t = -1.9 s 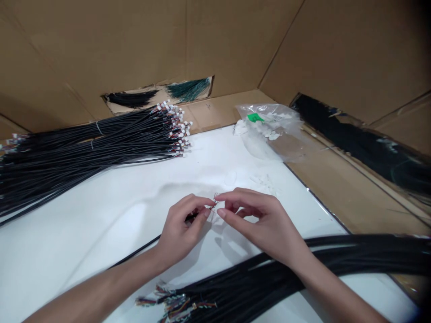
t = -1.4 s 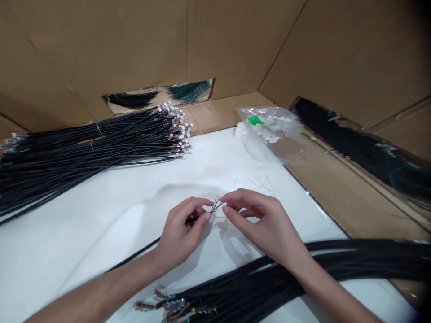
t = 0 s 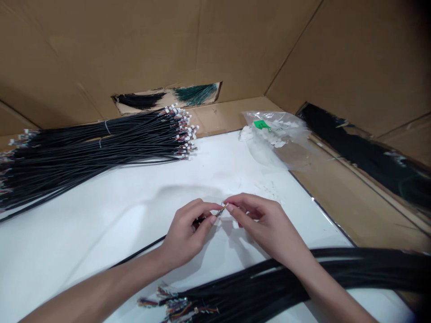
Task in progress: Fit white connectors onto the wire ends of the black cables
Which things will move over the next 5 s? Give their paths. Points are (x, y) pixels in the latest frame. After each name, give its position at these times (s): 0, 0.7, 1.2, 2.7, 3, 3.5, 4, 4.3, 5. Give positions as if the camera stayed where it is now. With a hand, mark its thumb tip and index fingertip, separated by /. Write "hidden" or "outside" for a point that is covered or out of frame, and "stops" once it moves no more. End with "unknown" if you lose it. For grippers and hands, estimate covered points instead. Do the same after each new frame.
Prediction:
small white connector: (235, 223) (235, 223) (228, 214) (225, 212) (226, 215) (227, 219) stops
left hand: (215, 216)/(224, 211) (213, 215)/(219, 219) (223, 223)/(224, 220) (224, 224)/(221, 226) (225, 226)/(221, 229) stops
right hand: (226, 204)/(222, 208) (234, 210)/(240, 220) (226, 211)/(230, 225) (224, 211)/(224, 221) (223, 214)/(223, 225) (223, 217)/(226, 231) (224, 218)/(226, 231) (223, 219)/(226, 232) (222, 223)/(229, 235)

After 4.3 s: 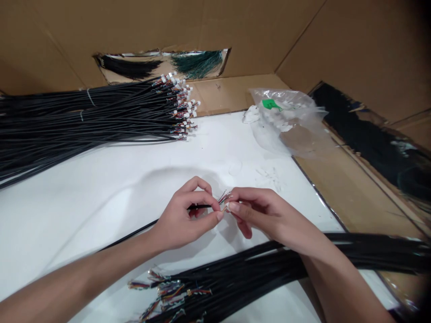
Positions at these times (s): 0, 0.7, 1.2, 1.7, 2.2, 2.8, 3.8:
single black cable: (135, 231) (135, 231) (134, 232) (104, 241) hidden hidden hidden
left hand: (224, 213)/(220, 215) (223, 215)/(220, 217) (222, 210)/(219, 214) (222, 211)/(219, 212) (219, 206)/(218, 210) (211, 213)/(219, 206) (111, 141)/(108, 125)
right hand: (224, 205)/(224, 217) (221, 208)/(228, 220) (218, 210)/(225, 220) (217, 208)/(225, 220) (220, 204)/(230, 219) (232, 208)/(243, 223) (236, 168)/(232, 172)

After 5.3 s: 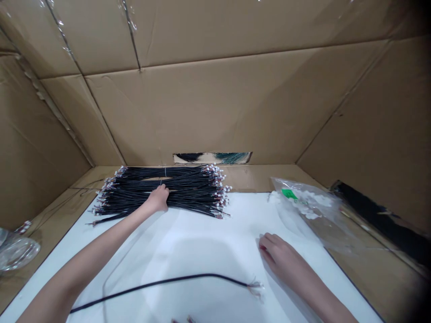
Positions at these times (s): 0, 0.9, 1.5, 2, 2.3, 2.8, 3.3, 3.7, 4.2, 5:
bundle of black cables with white connectors: (162, 199) (159, 206) (160, 208) (161, 211) (159, 208) (159, 203) (167, 205) (164, 207) (159, 210) (159, 212)
pale rubber band: hidden hidden hidden hidden (236, 187) (261, 200) (196, 208) (199, 211) (199, 216) hidden
left hand: (171, 201)/(170, 194) (170, 209)/(170, 202) (169, 212)/(169, 205) (170, 215)/(169, 207) (169, 212)/(168, 205) (166, 204)/(167, 197) (174, 209)/(174, 201) (172, 210)/(172, 202) (174, 215)/(176, 206) (200, 220)/(201, 210)
right hand: (264, 246)/(262, 255) (256, 236)/(252, 242) (284, 210)/(279, 208) (219, 185)/(218, 185) (224, 185)/(221, 183) (268, 185)/(257, 197) (196, 221)/(194, 204) (199, 217)/(202, 209) (200, 222)/(202, 215) (244, 210)/(242, 201)

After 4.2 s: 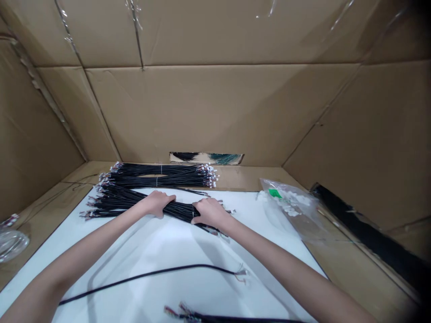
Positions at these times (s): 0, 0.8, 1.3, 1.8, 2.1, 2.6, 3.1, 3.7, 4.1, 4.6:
left hand: (169, 210)/(171, 202) (194, 216)/(195, 206) (208, 220)/(209, 211) (206, 214)/(206, 208) (208, 212)/(207, 206) (213, 211)/(209, 205) (204, 215)/(223, 188) (204, 214)/(220, 197) (207, 212)/(216, 198) (215, 213)/(217, 200)
right hand: (194, 218)/(196, 211) (235, 206)/(234, 198) (266, 211)/(256, 207) (272, 215)/(261, 209) (264, 217)/(257, 204) (238, 217)/(242, 192) (222, 215)/(226, 185) (220, 200)/(219, 190) (224, 205)/(225, 195) (227, 220)/(235, 194)

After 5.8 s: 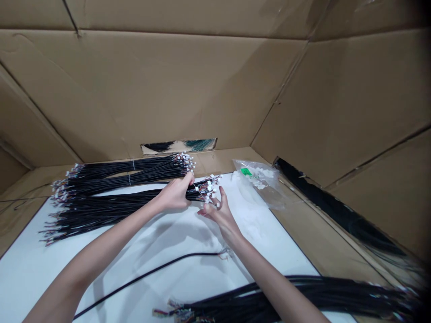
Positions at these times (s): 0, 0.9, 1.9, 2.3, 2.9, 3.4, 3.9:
bundle of black cables with white connectors: (129, 205) (130, 205) (135, 202) (137, 202) (144, 201) stops
pale rubber band: hidden hidden hidden (158, 198) (138, 202) (138, 200) hidden
left hand: (196, 198)/(194, 187) (200, 194)/(195, 190) (172, 215)/(166, 193) (162, 200)/(159, 190) (143, 204)/(140, 193) (144, 206)/(144, 194) (150, 206)/(153, 191)
right hand: (201, 204)/(219, 185) (183, 191)/(179, 187) (186, 186)/(181, 186) (188, 184)/(186, 184) stops

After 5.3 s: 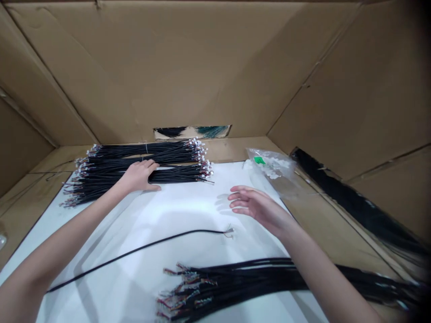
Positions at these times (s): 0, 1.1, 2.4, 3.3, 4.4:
single black cable: (141, 249) (182, 232) (181, 229) stops
left hand: (161, 187)/(160, 168) (224, 218)/(223, 222) (221, 215)/(227, 220) (227, 216)/(226, 221) (227, 218)/(225, 223)
right hand: (236, 191)/(232, 190) (252, 199)/(249, 200) (233, 215)/(233, 221) (231, 218)/(233, 221) (231, 214)/(238, 231)

